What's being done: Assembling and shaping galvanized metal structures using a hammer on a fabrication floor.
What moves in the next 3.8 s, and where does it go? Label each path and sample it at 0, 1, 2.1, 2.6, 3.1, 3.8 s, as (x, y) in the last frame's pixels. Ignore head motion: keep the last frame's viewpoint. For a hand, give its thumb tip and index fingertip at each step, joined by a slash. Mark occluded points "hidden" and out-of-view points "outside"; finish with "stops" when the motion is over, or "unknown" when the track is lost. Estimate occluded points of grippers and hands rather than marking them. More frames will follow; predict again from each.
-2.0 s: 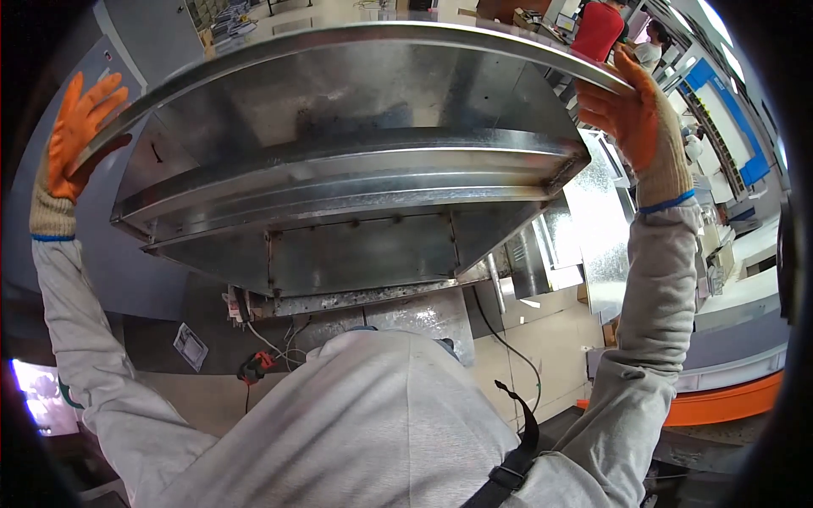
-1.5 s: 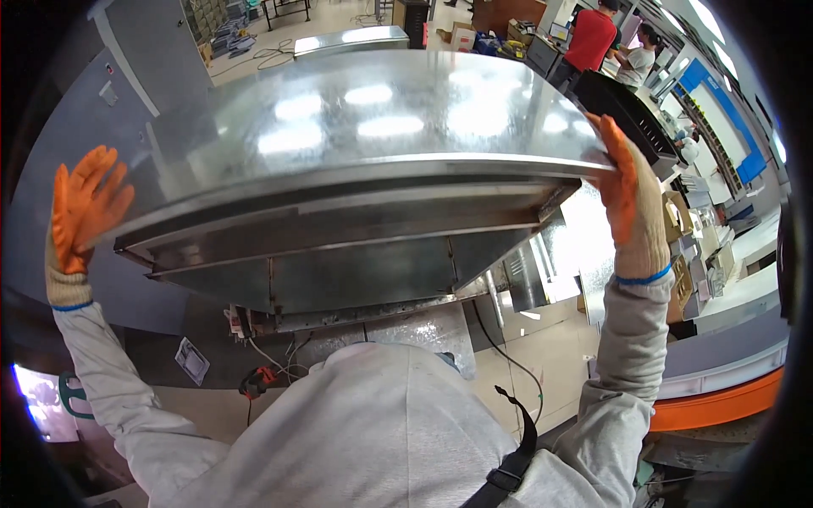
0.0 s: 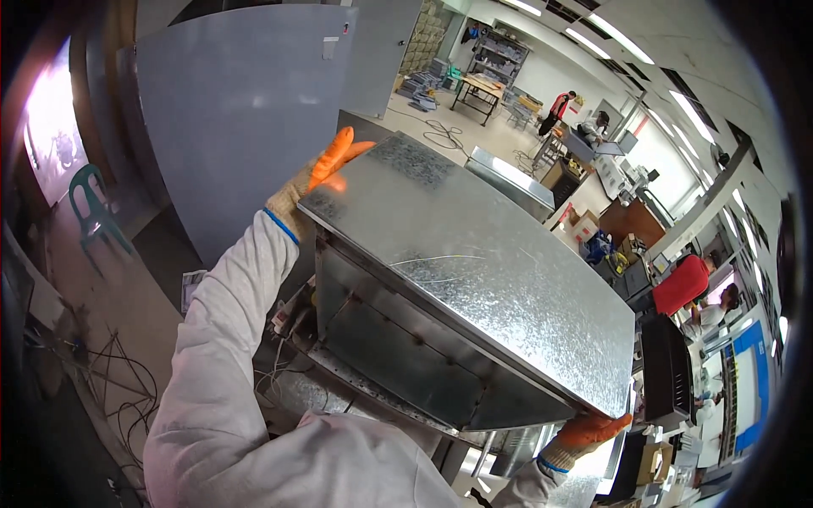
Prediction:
galvanized sheet metal lid: (480, 260) (499, 272) (495, 299) (489, 282) (491, 285) (515, 300)
left hand: (358, 161)/(378, 149) (393, 149)/(408, 126) (389, 73)/(397, 72) (365, 174)/(383, 131) (362, 161)/(378, 132) (368, 169)/(385, 156)
right hand: (626, 423)/(623, 392) (622, 438)/(625, 395) (628, 432)/(625, 394) (622, 427)/(619, 392) (628, 422)/(621, 388) (623, 326)/(620, 311)

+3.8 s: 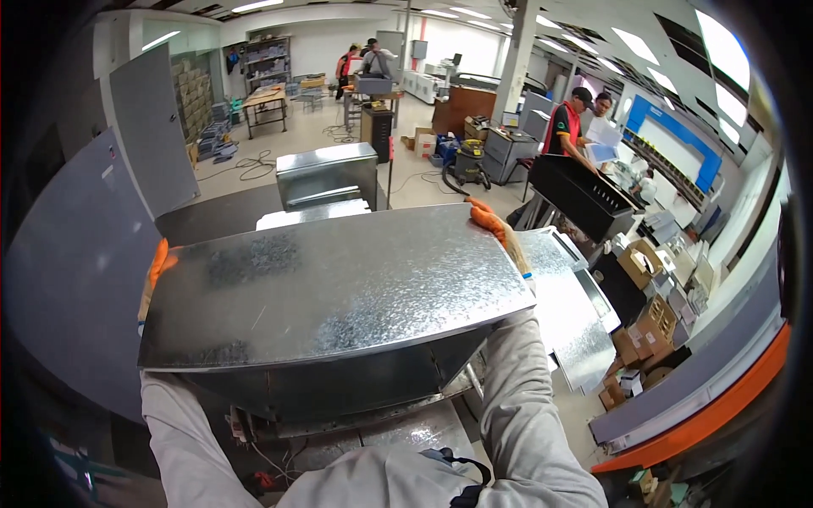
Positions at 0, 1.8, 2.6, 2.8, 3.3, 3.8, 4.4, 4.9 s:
galvanized sheet metal lid: (333, 286) (404, 265) stops
left hand: (175, 273)/(181, 251) (245, 470)/(256, 473) (366, 485)/(360, 486) (368, 477)/(361, 480) (396, 476)/(384, 481) (390, 477)/(379, 482) (460, 450)/(451, 442) (464, 462)/(459, 452)
right hand: (479, 208)/(469, 198) (520, 380)/(494, 386) (472, 461)/(471, 469) (460, 456)/(462, 458) (470, 446)/(469, 452) (464, 445)/(465, 448) (439, 420)/(434, 429) (436, 451)/(437, 449)

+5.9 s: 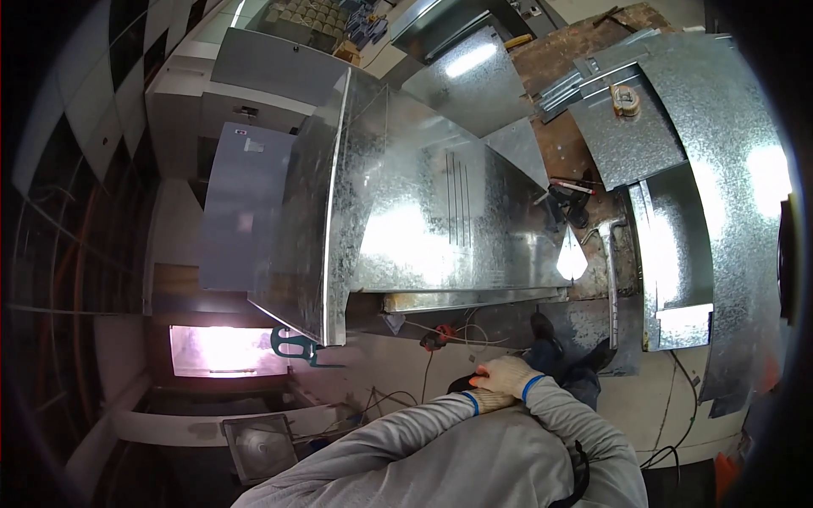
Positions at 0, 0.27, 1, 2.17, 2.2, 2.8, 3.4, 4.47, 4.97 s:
left hand: (507, 383)/(516, 380) (516, 392)/(522, 387) (534, 374)/(536, 364) (474, 347)/(485, 349) (476, 350)/(486, 352) (530, 355)/(530, 346) (549, 364)/(533, 356) (555, 359)/(542, 375) (552, 360)/(538, 365)
right hand: (474, 381)/(483, 375) (480, 386)/(488, 380) (490, 378)/(500, 370) (471, 361)/(476, 350) (475, 367)/(475, 355) (511, 388)/(501, 373) (527, 358)/(532, 352) (543, 379)/(526, 366) (541, 354)/(542, 345)

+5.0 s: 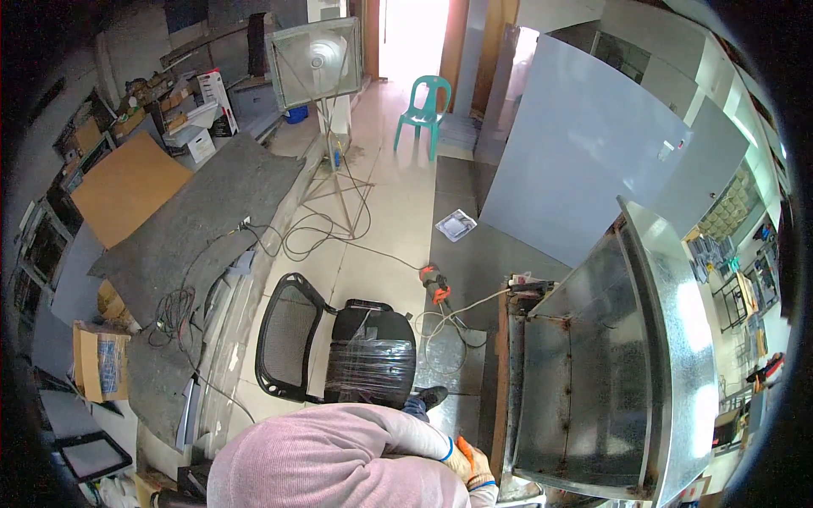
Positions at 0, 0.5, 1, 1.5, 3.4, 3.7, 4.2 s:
left hand: (454, 456)/(450, 444) (457, 443)/(450, 434) (456, 450)/(448, 439) (453, 445)/(447, 440) (448, 434)/(449, 430) (448, 445)/(449, 444) (454, 475)/(453, 468)
right hand: (459, 446)/(458, 438) (458, 436)/(445, 442) (458, 441)/(459, 434) (443, 455)/(450, 437) (455, 397)/(458, 381) (462, 412)/(459, 405) (466, 432)/(463, 421)

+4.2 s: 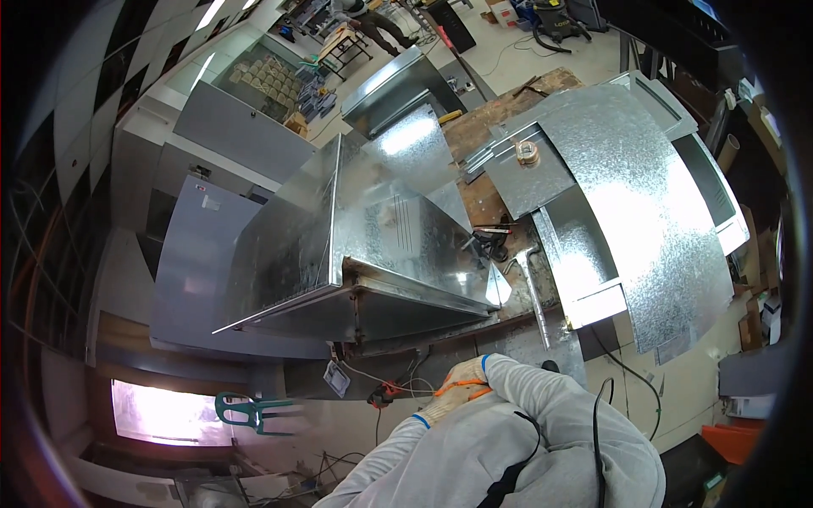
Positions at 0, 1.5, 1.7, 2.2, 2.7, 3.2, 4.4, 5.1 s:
left hand: (488, 398)/(490, 392) (487, 372)/(498, 377) (479, 372)/(489, 379) (433, 363)/(431, 370) (454, 357)/(453, 355) (414, 374)/(418, 379) (424, 378)/(427, 375) (422, 358)/(424, 362)
right hand: (450, 389)/(443, 392) (452, 362)/(453, 368) (446, 352)/(450, 358) (278, 503)/(299, 482) outside (471, 378)/(486, 371) (471, 374)/(487, 373) (488, 373)/(504, 374)

